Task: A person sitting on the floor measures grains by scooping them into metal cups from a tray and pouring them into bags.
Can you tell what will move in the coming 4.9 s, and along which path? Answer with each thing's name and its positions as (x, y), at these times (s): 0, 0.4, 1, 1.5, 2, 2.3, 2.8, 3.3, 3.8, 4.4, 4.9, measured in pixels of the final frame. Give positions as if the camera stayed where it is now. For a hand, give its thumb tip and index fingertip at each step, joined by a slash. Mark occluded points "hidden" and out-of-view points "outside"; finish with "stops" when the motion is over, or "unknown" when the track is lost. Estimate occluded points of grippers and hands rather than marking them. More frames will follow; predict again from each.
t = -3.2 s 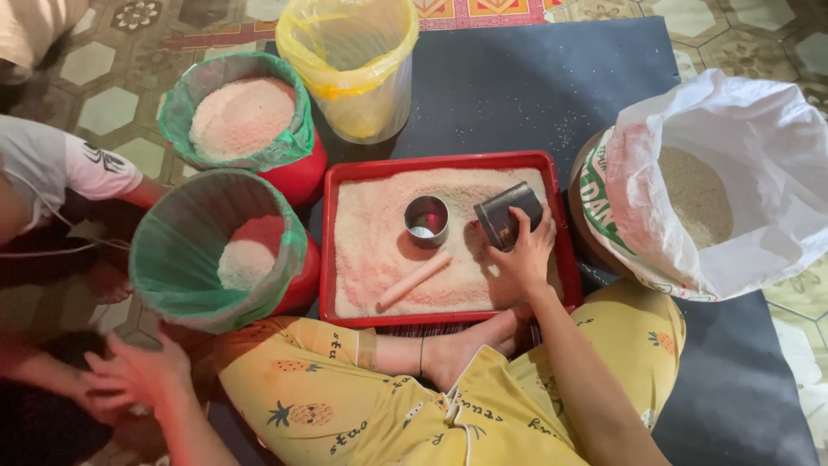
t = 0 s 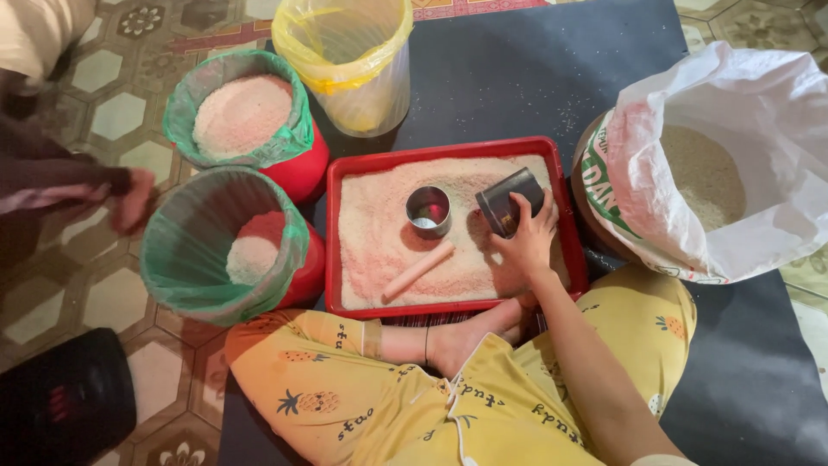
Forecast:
small steel cup: (428, 211) (428, 211) (428, 211) (428, 211) (417, 210) (422, 224) (417, 189) (431, 219) stops
large dark metal can: (510, 202) (508, 203) (505, 201) (502, 203) (498, 183) (479, 205) (518, 212) (502, 184) (466, 163) (493, 193) (512, 206)
white leveling tube: (418, 271) (418, 271) (418, 271) (418, 271) (418, 271) (418, 271) (418, 271) (419, 270) (421, 270) (421, 252) (424, 195)
right hand: (490, 234)/(514, 193) (491, 236)/(511, 194) (487, 235)/(508, 193) (482, 237)/(502, 196) (478, 215)/(496, 176) (457, 227)/(486, 193) (492, 231)/(532, 203) (475, 223)/(510, 181) (460, 209)/(466, 170) (487, 236)/(494, 192) (496, 242)/(513, 196)

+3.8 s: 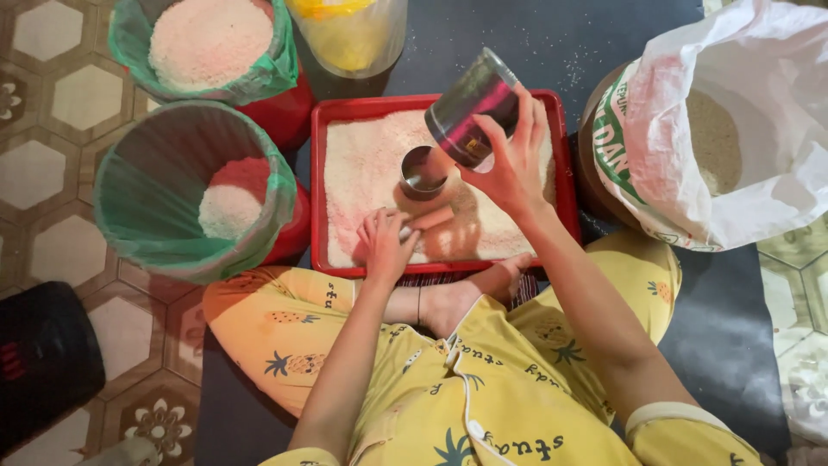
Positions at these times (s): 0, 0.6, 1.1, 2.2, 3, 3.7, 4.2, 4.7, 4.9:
small steel cup: (424, 172) (424, 172) (424, 172) (420, 164) (105, 273) (148, 237) (80, 168) (220, 158) (361, 157)
large dark metal can: (475, 109) (498, 146) (514, 162) stops
white leveling tube: (420, 224) (420, 205) (423, 142) (439, 208) stops
left hand: (418, 234)/(408, 217) (424, 212)/(419, 195) (431, 149)/(426, 134) (444, 184)/(399, 139) (173, 266)/(50, 262) (171, 278)/(117, 209) (112, 230)/(27, 129) (273, 197)/(206, 124) (384, 175)/(341, 129)
right hand: (462, 160)/(476, 117) (485, 192)/(500, 144) (492, 199)/(516, 150) (495, 200)/(518, 151) (496, 196)/(515, 154) (498, 198)/(515, 155) (499, 199)/(515, 156) (498, 201)/(516, 155) (492, 201)/(517, 152)

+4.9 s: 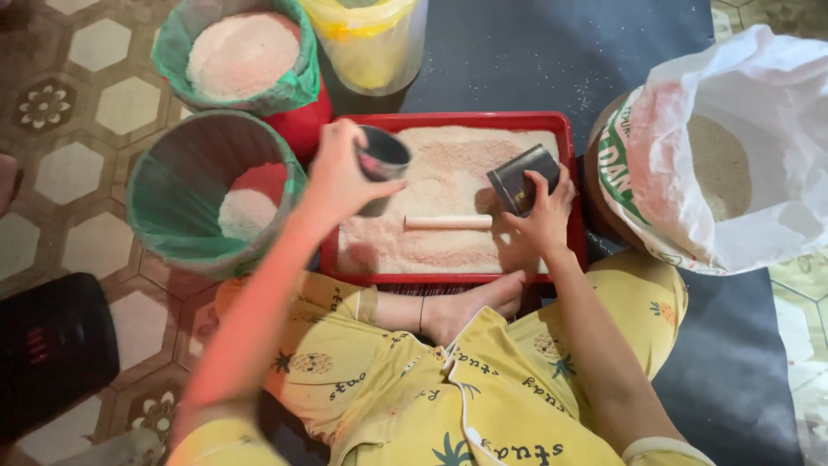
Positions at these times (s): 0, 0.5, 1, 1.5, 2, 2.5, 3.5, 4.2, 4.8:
small steel cup: (376, 166) (421, 179) (436, 192) (432, 177) (448, 183) stops
large dark metal can: (524, 179) (519, 174) (498, 183) (519, 166) (509, 154) (497, 125) (529, 178) stops
white leveling tube: (448, 223) (448, 223) (448, 223) (448, 223) (451, 219) (455, 216) (444, 172) (445, 156) (439, 176)
left hand: (398, 185)/(359, 141) (422, 166)/(404, 163) (439, 187)/(422, 182) (452, 192)/(447, 189) (468, 208)/(460, 191) (435, 229)/(434, 215) (440, 168)/(421, 151) (446, 168)/(435, 157) (464, 173)/(459, 160)
right hand: (501, 214)/(527, 168) (489, 206)/(521, 163) (471, 203)/(510, 170) (487, 203)/(522, 163) (479, 197)/(518, 157) (476, 174)/(493, 137) (499, 205)/(533, 175) stops

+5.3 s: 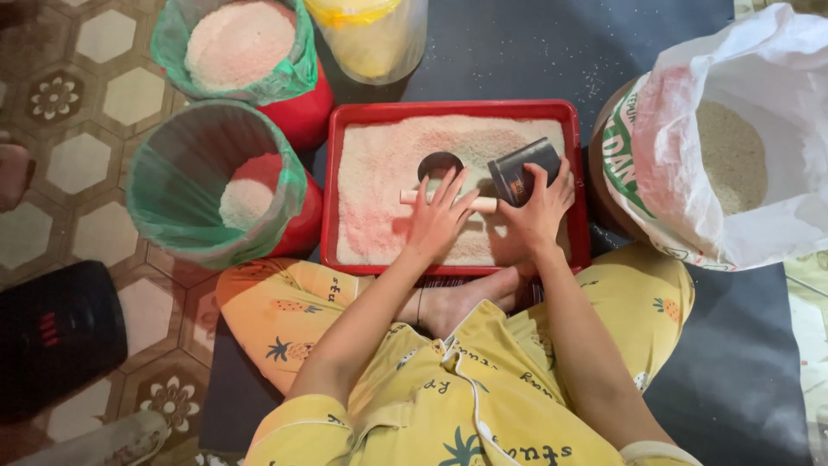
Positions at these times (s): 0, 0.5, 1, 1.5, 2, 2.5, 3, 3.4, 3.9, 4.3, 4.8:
small steel cup: (440, 173) (441, 163) (249, 186) (184, 214) (141, 156) (13, 114) (233, 138) (421, 138) (434, 172) (436, 183) (433, 156)
large dark metal can: (525, 172) (527, 169) (524, 170) (522, 171) (524, 170) (523, 172) (522, 172) (527, 165) (514, 157) (495, 176) (530, 171)
left hand: (473, 208)/(476, 191) (466, 181)/(418, 140) (296, 183)/(193, 167) (212, 213)/(127, 181) (166, 200)/(149, 111) (78, 143)/(93, 108) (243, 168)/(230, 114) (432, 147)/(405, 113) (442, 173)/(435, 171) (439, 183)/(428, 179) (449, 167)/(444, 160)
right hand: (497, 202)/(527, 163) (497, 201)/(527, 163) (496, 201)/(525, 163) (500, 201)/(524, 166) (500, 203)/(524, 168) (501, 205)/(524, 169) (496, 203)/(523, 169) (499, 198)/(534, 156) (483, 185)/(517, 147) (471, 195)/(511, 156) (548, 179)/(561, 177)

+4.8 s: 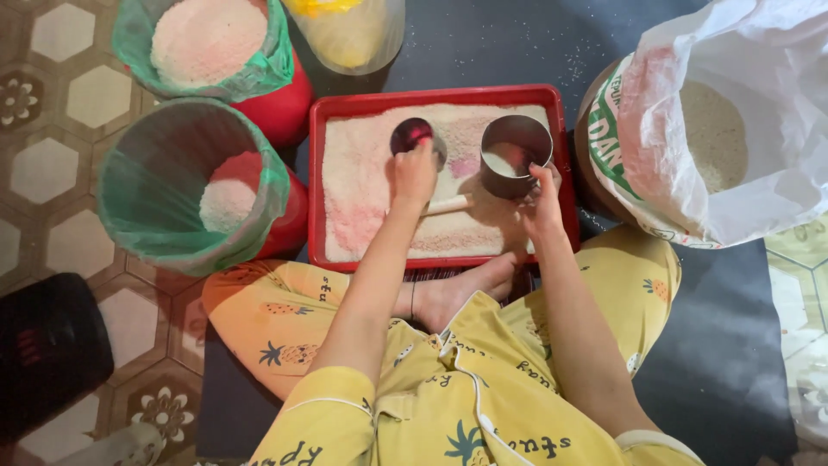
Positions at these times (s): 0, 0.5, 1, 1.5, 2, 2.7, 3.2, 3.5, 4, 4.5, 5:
small steel cup: (418, 144) (432, 160) (438, 161) (438, 161) (438, 161) (438, 161) (438, 161) (438, 159) (405, 163) (150, 279) (172, 248)
large dark metal can: (516, 155) (495, 152) (485, 111) (468, 104) (511, 158) (517, 154) (514, 157) stops
white leveling tube: (437, 206) (437, 206) (437, 206) (437, 206) (433, 200) (445, 128) (441, 155) stops
left hand: (435, 155)/(429, 147) (450, 183)/(448, 174) (446, 191)/(441, 172) (429, 205)/(424, 179) (436, 209)/(430, 195) (440, 145)/(440, 128) (457, 196)/(441, 176) (461, 189)/(427, 133) (428, 186)/(371, 139) (184, 288)/(89, 269) (213, 247)/(121, 222)
right hand: (534, 163)/(547, 161) (488, 166)/(532, 139) (464, 157)/(491, 107) (456, 149)/(465, 107) (490, 196)/(512, 150) (492, 190)/(521, 143) (492, 191)/(519, 145) stops

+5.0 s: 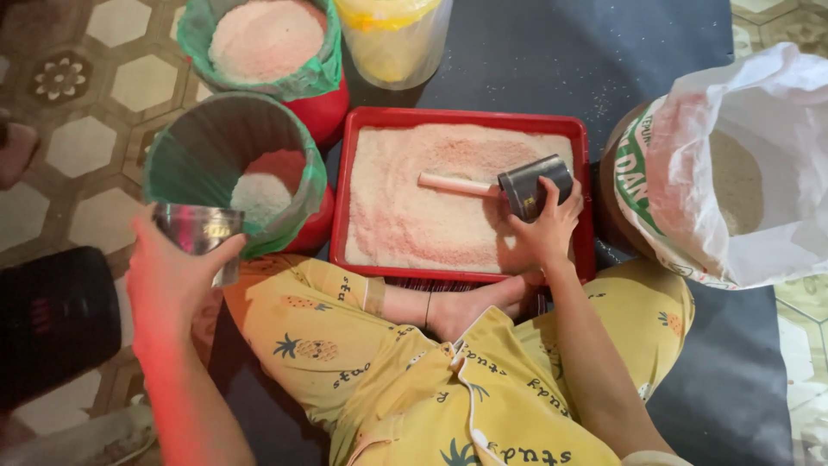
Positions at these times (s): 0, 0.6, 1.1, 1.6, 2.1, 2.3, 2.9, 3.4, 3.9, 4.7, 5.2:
small steel cup: (198, 239) (189, 177) (181, 182) (384, 169) (442, 223) (446, 230) (440, 187) (448, 211) (455, 196) (475, 188) (473, 194)
large dark metal can: (536, 186) (534, 184) (537, 184) (546, 180) (508, 212) (511, 196) (554, 187) (520, 197) (533, 200) (550, 176) (530, 154)
left hand: (239, 242)/(152, 210) (215, 211)/(145, 159) (207, 220)/(147, 161) (407, 197)/(359, 141) (457, 231)/(424, 221) (458, 253)/(437, 235) (457, 209)/(440, 197) (462, 207)/(443, 208) (473, 201)/(458, 192) (484, 209)/(480, 206) (444, 235)/(432, 220)
right hand: (509, 214)/(542, 178) (513, 216)/(540, 175) (511, 214)/(542, 176) (518, 214)/(553, 176) (493, 258)/(514, 207) (494, 238)/(512, 190) (520, 216)/(558, 184) (491, 228)/(529, 191) (505, 217)/(552, 190) (515, 209)/(567, 181) (498, 197)/(537, 164)

